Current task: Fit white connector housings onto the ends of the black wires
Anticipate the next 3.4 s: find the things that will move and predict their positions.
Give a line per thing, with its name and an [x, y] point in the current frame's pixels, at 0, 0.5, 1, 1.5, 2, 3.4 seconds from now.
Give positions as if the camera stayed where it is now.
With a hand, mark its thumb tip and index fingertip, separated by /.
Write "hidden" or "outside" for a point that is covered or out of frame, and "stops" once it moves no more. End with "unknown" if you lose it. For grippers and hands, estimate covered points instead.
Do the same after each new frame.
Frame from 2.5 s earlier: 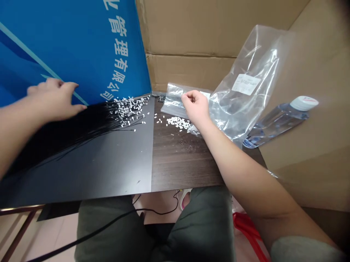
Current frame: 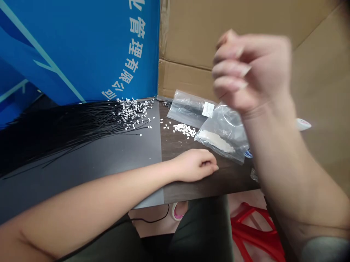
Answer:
single thin black wire: [175, 119] [173, 173] [173, 170] [174, 172] [187, 173] [199, 175]
left hand: [217, 168]/[213, 170] [186, 127]/[182, 133] [184, 129]/[181, 136] [186, 131]/[181, 136] [177, 122]/[174, 122] [164, 124]/[163, 127]

